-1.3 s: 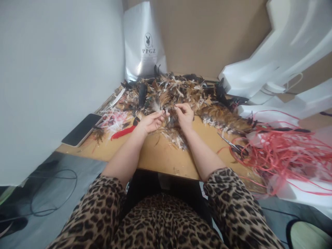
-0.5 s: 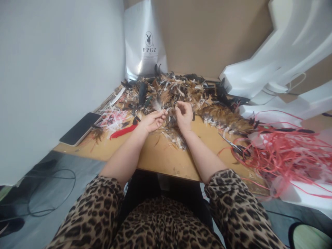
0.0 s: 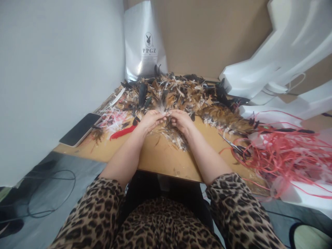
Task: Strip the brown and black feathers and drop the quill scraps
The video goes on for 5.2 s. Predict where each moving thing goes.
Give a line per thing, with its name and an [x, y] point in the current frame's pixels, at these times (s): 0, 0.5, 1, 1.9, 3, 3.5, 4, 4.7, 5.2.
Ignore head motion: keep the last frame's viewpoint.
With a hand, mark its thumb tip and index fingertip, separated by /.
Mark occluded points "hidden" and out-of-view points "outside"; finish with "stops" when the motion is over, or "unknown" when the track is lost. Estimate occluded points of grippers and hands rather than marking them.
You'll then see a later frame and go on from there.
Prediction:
left hand: [167, 114]/[167, 114] [165, 114]/[167, 113] [167, 114]/[167, 116] [167, 114]/[166, 115] [169, 114]/[168, 115] [171, 116]/[169, 121] [171, 117]/[169, 120] [165, 112]/[167, 111] [168, 112]/[168, 114]
right hand: [167, 112]/[169, 114] [170, 109]/[171, 111] [168, 110]/[169, 111] [171, 106]/[174, 111] [168, 110]/[169, 113] [167, 114]/[171, 118] [167, 112]/[171, 116] [164, 118]/[165, 107] [167, 115]/[166, 111]

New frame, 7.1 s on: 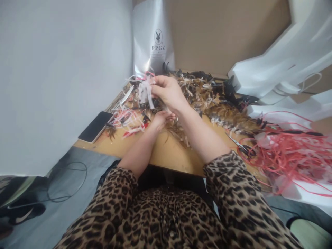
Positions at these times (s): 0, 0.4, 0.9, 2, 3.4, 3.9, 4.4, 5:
small bunch of brown and black feathers: [162, 107] [160, 102] [166, 102] [168, 103] [177, 107] [178, 107] [177, 108] [174, 107]
clump of white and pink plastic strips: [146, 90] [177, 127] [181, 138] [178, 143] stops
single thin plastic tying strip: hidden hidden hidden [181, 125] [184, 120] [182, 120] [182, 121] [182, 117]
left hand: [173, 111]/[172, 113] [165, 108]/[166, 107] [170, 110]/[172, 110] [173, 111]/[174, 111] [181, 117]/[184, 118] [183, 119]/[184, 120] [181, 120]/[183, 120] [179, 117]/[180, 118]
right hand: [145, 87]/[147, 88] [179, 129]/[178, 129] [190, 136]/[183, 137] [184, 126]/[184, 126] [190, 118]/[188, 119] [190, 119]/[186, 116] [190, 120]/[187, 116] [187, 120]/[184, 119]

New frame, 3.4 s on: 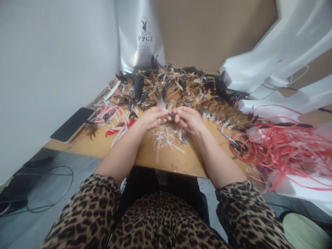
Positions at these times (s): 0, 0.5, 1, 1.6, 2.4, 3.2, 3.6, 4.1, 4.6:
small bunch of brown and black feathers: [163, 100] [164, 100] [164, 101] [161, 100] [167, 102] [169, 103] [170, 105] stops
left hand: [169, 112]/[172, 112] [170, 113]/[172, 114] [169, 114]/[172, 115] [167, 112]/[168, 113] [171, 112]/[169, 116] [172, 116]/[170, 119] [173, 117]/[169, 121] [173, 120]/[170, 123] [174, 126]/[170, 131]
right hand: [177, 111]/[175, 113] [178, 113]/[174, 110] [178, 114]/[175, 110] [175, 114]/[173, 113] [174, 111]/[174, 113] [174, 111]/[173, 116] [178, 113]/[179, 119] [178, 112]/[178, 118] [166, 119]/[168, 122]

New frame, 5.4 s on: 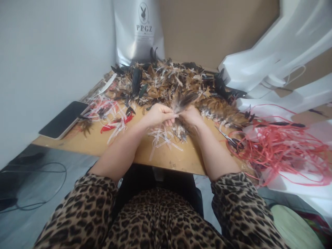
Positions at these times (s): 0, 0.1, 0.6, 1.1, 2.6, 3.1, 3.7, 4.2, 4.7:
small bunch of brown and black feathers: [181, 102] [179, 99] [173, 101] [178, 96] [177, 99] [177, 100] [175, 105] stops
left hand: [180, 117]/[174, 122] [177, 113]/[173, 118] [169, 116]/[169, 120] [174, 110]/[171, 116] [176, 114]/[173, 116] [172, 111]/[170, 113] [174, 113]/[172, 116] [172, 118]/[171, 116] [172, 118]/[170, 117]
right hand: [172, 111]/[175, 114] [174, 110]/[175, 112] [169, 114]/[169, 118] [175, 111]/[177, 113] [174, 109]/[180, 110] [175, 110]/[178, 111] [171, 114]/[173, 116] [171, 116]/[173, 118] [172, 113]/[170, 112]

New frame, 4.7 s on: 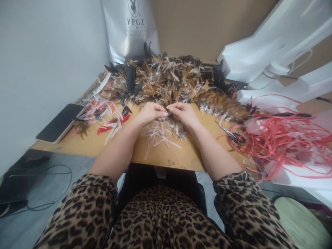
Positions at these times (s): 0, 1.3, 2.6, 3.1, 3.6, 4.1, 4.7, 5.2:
left hand: [169, 116]/[167, 114] [167, 114]/[164, 112] [165, 112]/[162, 110] [168, 117]/[166, 113] [167, 116]/[167, 114] [164, 111]/[166, 110] stops

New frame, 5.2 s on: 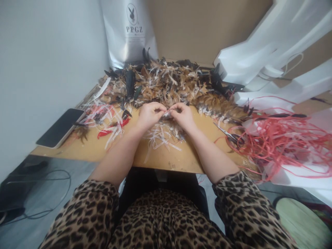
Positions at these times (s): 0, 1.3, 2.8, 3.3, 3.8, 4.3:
left hand: [165, 112]/[167, 112] [164, 106]/[162, 105] [169, 108]/[167, 108] [166, 105]/[164, 107] [170, 109]/[167, 109] [168, 109]/[166, 109]
right hand: [171, 111]/[170, 111] [176, 102]/[177, 103] [170, 105]/[172, 107] [169, 106]/[171, 108] stops

